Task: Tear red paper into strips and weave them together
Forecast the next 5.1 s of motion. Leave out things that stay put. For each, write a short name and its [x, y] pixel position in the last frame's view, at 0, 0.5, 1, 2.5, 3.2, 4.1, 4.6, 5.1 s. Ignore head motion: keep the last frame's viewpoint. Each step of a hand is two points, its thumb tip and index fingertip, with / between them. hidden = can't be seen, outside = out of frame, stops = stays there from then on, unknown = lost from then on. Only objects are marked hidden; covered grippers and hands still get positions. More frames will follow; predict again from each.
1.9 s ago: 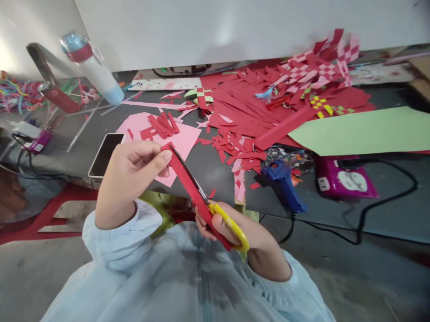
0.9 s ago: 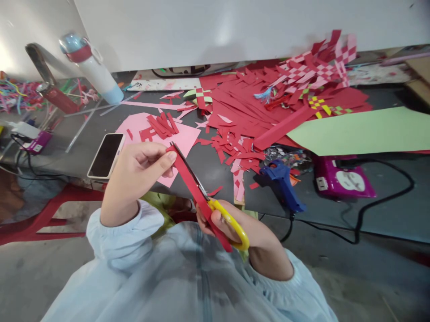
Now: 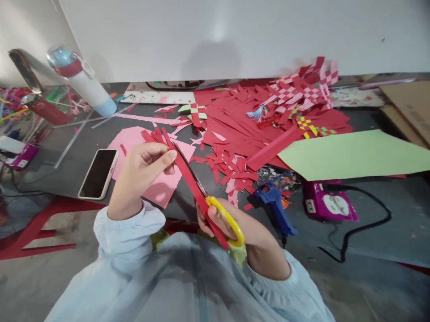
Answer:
scissors with yellow and red handles: [208, 199] [203, 184] [203, 182] [190, 185] [130, 172] [87, 155] [72, 148] [72, 148]
wide red paper strip: [196, 191] [196, 182] [196, 183] [172, 180] stops
left hand: [175, 153]/[171, 171] [181, 143]/[176, 156] [178, 146]/[174, 157] [167, 213]/[170, 218] [130, 215]/[131, 215] unknown
right hand: [205, 211]/[211, 230] [200, 189]/[203, 213] [203, 186]/[202, 209] [189, 199]/[195, 201] [125, 193]/[145, 184] [111, 201]/[126, 200] [124, 196]/[141, 203] [178, 176]/[184, 180]

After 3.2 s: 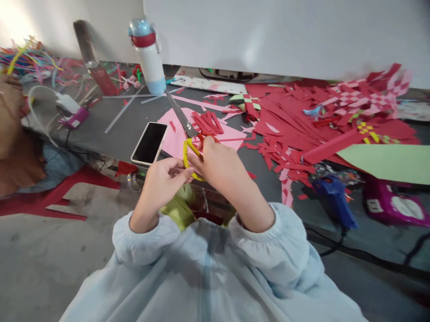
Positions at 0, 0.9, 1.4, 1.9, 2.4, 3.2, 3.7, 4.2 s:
scissors with yellow and red handles: [190, 137] [139, 118] [121, 111] stops
thin red paper sliver: [230, 140] [230, 140] [230, 140] [230, 140] [217, 135] [215, 137] stops
right hand: [188, 152]/[202, 151] [178, 155]/[187, 160] [192, 152]/[203, 165] [235, 150]/[241, 154] [225, 140]/[224, 136] [228, 138]/[226, 141] stops

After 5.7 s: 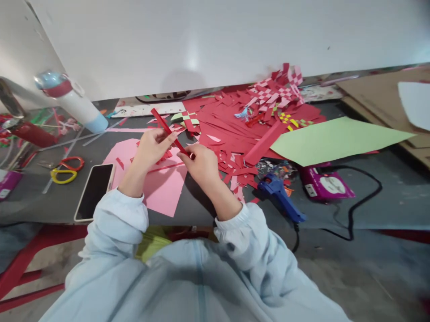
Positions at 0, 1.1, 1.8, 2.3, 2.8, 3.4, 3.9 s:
wide red paper strip: [171, 134] [182, 152] [182, 153] [189, 150] [197, 146] [198, 146] [193, 156]
left hand: [180, 133]/[173, 143] [184, 150]/[184, 159] [184, 158]/[181, 156] [186, 167]/[185, 162] [188, 172]/[185, 173] [189, 175]/[182, 179] [183, 180]/[182, 182]
right hand: [179, 154]/[181, 156] [180, 145]/[188, 155] [179, 147]/[186, 149] [190, 138]/[195, 140] [198, 131]/[205, 136] [200, 132]/[206, 137] [193, 137]/[199, 140]

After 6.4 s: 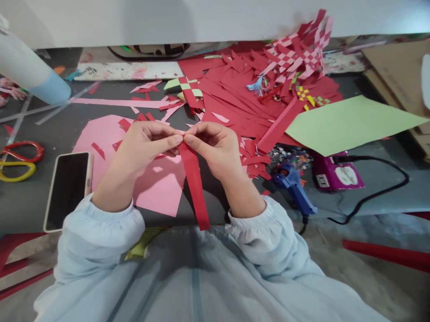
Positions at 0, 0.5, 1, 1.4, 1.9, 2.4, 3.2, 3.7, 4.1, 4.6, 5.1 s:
wide red paper strip: [194, 179] [193, 176] [193, 175] [194, 174] [192, 174] [190, 173] [189, 171] [194, 175] [190, 166] [192, 169] [190, 162]
left hand: [187, 140]/[183, 142] [187, 138]/[180, 141] [190, 135]/[185, 140] [192, 133]/[186, 138] [190, 136]/[183, 138] [192, 133]/[184, 136] [188, 133]/[181, 138] [189, 131]/[183, 135] [189, 132]/[183, 136] [188, 130]/[181, 134] [185, 131]/[181, 133]
right hand: [183, 138]/[187, 139] [185, 136]/[189, 136] [186, 133]/[189, 136] [187, 131]/[190, 135] [187, 131]/[190, 133] [186, 132]/[190, 133] [188, 131]/[190, 133] [190, 129]/[193, 131] [187, 133]/[190, 134] stops

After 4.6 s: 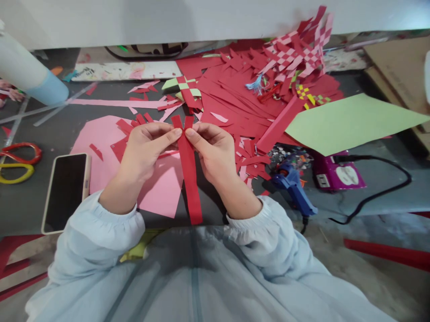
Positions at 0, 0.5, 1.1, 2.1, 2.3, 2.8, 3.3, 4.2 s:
wide red paper strip: [190, 170] [188, 163] [187, 162] [186, 157] stops

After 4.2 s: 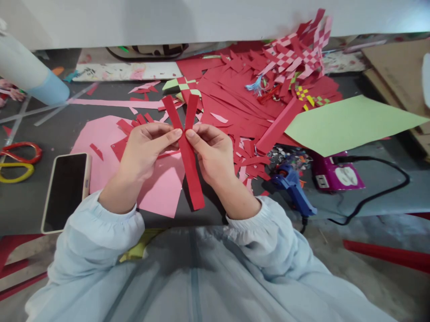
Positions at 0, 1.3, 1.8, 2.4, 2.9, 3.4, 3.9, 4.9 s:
wide red paper strip: [189, 157] [186, 149] [183, 142] [183, 140] [183, 141] [183, 138] stops

